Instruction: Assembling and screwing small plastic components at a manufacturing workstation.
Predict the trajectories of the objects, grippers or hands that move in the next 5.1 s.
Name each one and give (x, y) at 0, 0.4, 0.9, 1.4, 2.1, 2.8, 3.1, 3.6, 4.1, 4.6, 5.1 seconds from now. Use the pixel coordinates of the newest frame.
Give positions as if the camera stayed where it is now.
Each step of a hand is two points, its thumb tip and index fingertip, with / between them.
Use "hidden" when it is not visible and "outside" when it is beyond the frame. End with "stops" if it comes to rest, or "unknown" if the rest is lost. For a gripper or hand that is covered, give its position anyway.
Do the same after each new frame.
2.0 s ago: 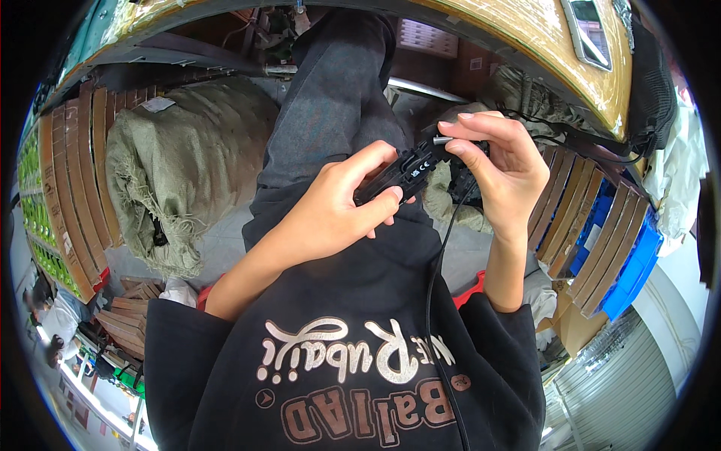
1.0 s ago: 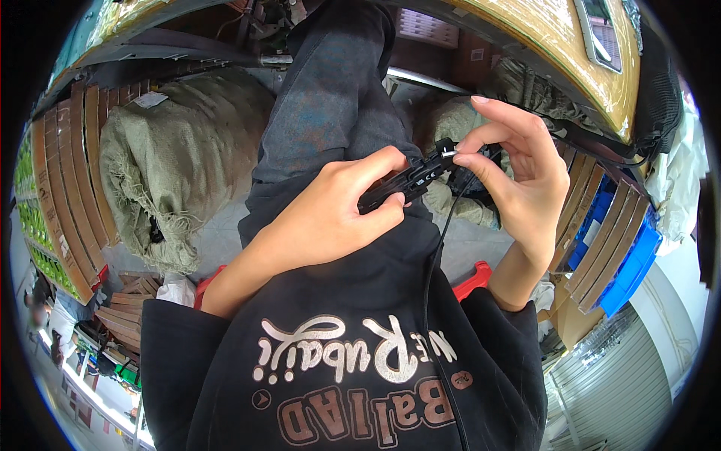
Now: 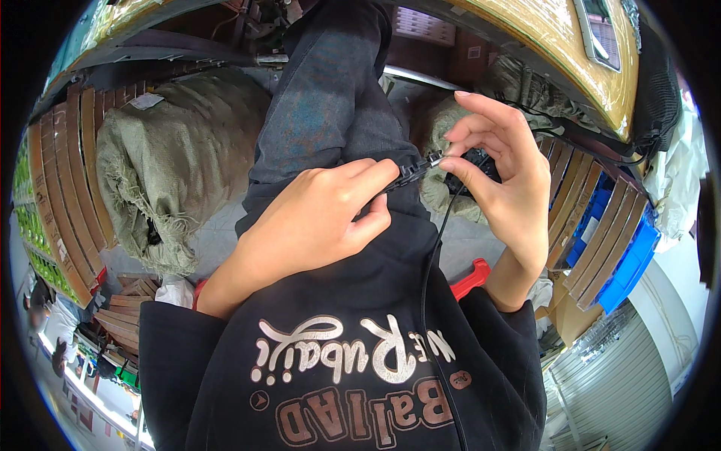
black plastic toy car chassis: (399, 180) (398, 180) (394, 188) (391, 189) (395, 194) (405, 182) (373, 202) (318, 199) (307, 123) (307, 107) (310, 112)
left hand: (379, 203)/(386, 180) (371, 206)/(378, 184) (369, 208)/(380, 185) (367, 208)/(379, 185) (373, 214)/(384, 190) (368, 213)/(381, 189) (375, 181)/(383, 169) (331, 162)/(376, 149) (301, 78)/(299, 46) (310, 59)/(301, 33) unknown
right hand: (451, 164)/(462, 101) (448, 167)/(455, 106) (448, 173)/(465, 112) (447, 169)/(467, 120) (455, 174)/(477, 139) (444, 173)/(459, 124) (446, 171)/(444, 154) (395, 146)/(392, 126) (358, 173)/(347, 129) (359, 183)/(353, 111) (358, 191)/(353, 115)

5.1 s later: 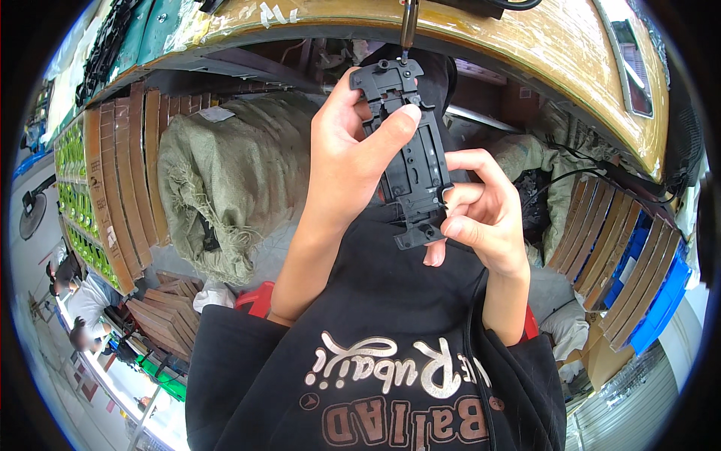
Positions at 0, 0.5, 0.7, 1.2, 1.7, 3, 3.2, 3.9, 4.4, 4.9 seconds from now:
right hand: (445, 228)/(442, 162) (443, 225)/(440, 160) (437, 217)/(436, 158) (440, 211)/(438, 150) (444, 214)/(441, 150) (525, 227)/(525, 220) (523, 213)/(519, 209) (564, 206)/(561, 205) (602, 235)/(608, 231) (671, 133)/(678, 118)

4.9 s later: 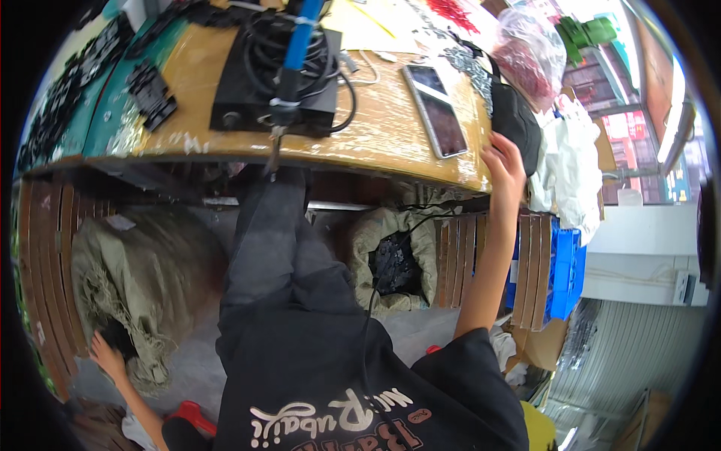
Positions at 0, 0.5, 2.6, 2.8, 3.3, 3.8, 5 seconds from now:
black plastic toy car chassis: hidden (71, 370) (316, 277) (287, 275) (290, 286) (296, 302) (276, 298)
small silver metal pin: hidden hidden (422, 242) (368, 277) (349, 275) (353, 283) hidden
left hand: (109, 351)/(95, 331) (77, 380)/(60, 367) (335, 291)/(325, 267) (317, 282)/(297, 260) (317, 288)/(309, 267) (330, 311)/(309, 289) (286, 269)/(280, 252)
right hand: (491, 153)/(497, 138) (481, 95)/(481, 89) (426, 231)/(432, 220) (366, 284)/(376, 273) (352, 282)/(360, 269) (355, 287)/(361, 272) (315, 289)/(311, 248)

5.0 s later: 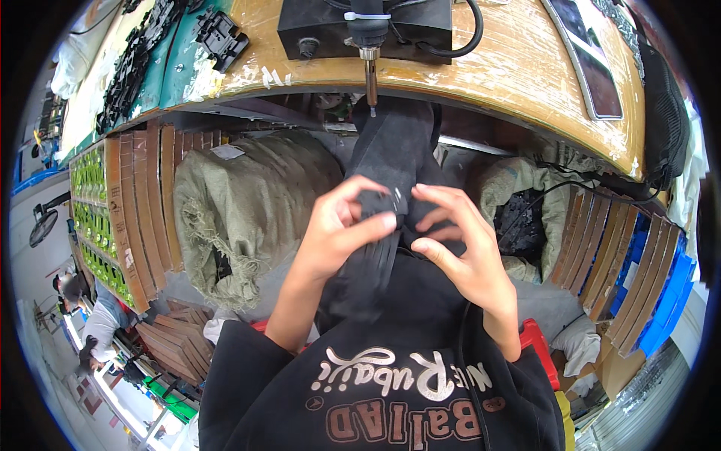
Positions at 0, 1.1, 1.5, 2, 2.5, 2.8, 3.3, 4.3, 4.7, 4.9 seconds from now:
black plastic toy car chassis: (370, 250) (380, 188) (381, 188) (380, 187) (378, 185) (377, 181) (376, 180) (566, 247) hidden hidden
left hand: (388, 219)/(386, 197) (381, 139)/(364, 123) (382, 141)/(365, 123) (383, 138)/(366, 121) (394, 153)/(366, 120) (394, 148)/(366, 116) (394, 146)/(365, 112) (328, 168)/(326, 159) (293, 194)/(291, 190) (260, 227)/(254, 229)
right hand: (416, 250)/(422, 200) (384, 210)/(381, 200) (384, 212)/(382, 200) (384, 206)/(382, 194) (384, 207)/(383, 195) (384, 201)/(382, 189) (384, 203)/(382, 188) (548, 251)/(555, 247) (515, 231)/(522, 235) (506, 225)/(511, 236)

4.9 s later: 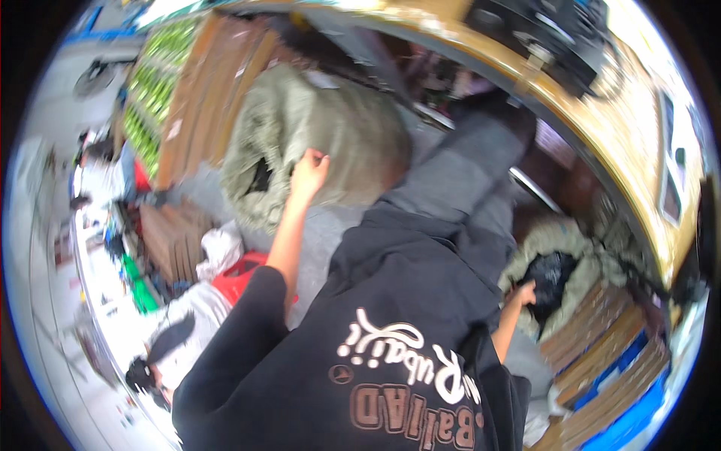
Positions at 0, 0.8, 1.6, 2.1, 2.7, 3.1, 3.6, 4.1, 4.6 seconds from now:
large green woven sack: (315, 141) (260, 159) (289, 147) (297, 149) stops
left hand: (306, 168)/(298, 169) (328, 163)/(319, 152) (307, 135)/(297, 129) (299, 155)/(291, 148) (278, 152)/(279, 170) (269, 144)/(269, 162) (261, 142)/(260, 159) (269, 173)/(267, 187) (261, 184)/(248, 190)

